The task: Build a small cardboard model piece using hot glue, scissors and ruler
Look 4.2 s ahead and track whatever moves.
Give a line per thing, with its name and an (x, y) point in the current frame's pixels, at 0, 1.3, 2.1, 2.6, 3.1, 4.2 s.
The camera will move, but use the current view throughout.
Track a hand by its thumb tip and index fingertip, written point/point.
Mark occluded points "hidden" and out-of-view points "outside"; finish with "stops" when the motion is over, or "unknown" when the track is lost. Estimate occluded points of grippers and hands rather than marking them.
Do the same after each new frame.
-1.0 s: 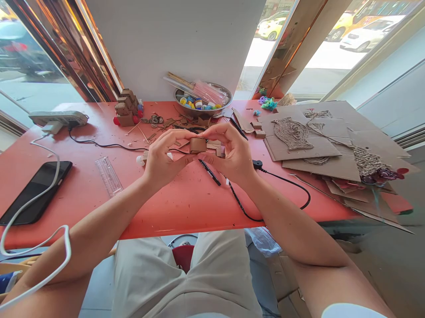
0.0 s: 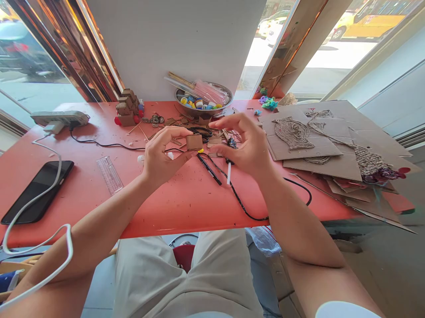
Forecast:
small folded cardboard box: (195, 142) (189, 136) (189, 136) (189, 136) (187, 135) (186, 134)
black hot glue gun: (232, 144) (248, 134) (240, 143) (240, 143) (242, 142) (246, 142)
left hand: (198, 149)/(190, 135) (193, 144)/(185, 129) (190, 145)/(184, 129) (185, 144)/(183, 128) (189, 143)/(184, 128) (187, 141)/(180, 126)
right hand: (200, 147)/(212, 130) (237, 150)/(232, 155) (217, 163)/(225, 164) (217, 162)/(226, 163) (219, 162)/(227, 162) (220, 160)/(230, 159)

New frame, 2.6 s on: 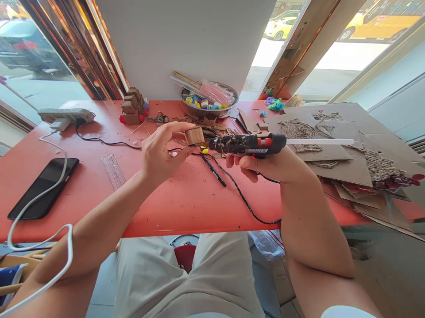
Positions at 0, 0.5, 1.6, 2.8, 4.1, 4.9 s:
black hot glue gun: (248, 145) (250, 144) (254, 144) (258, 137) (254, 139) (253, 140)
left hand: (191, 144)/(189, 128) (194, 143)/(190, 128) (193, 141)/(186, 126) (194, 144)/(189, 129) (191, 145)/(189, 130) (190, 144)/(188, 138)
right hand: (225, 164)/(232, 165) (227, 164)/(233, 164) (228, 162)/(236, 161) (248, 155)/(234, 157) (231, 164)/(237, 159) (225, 164)/(234, 156)

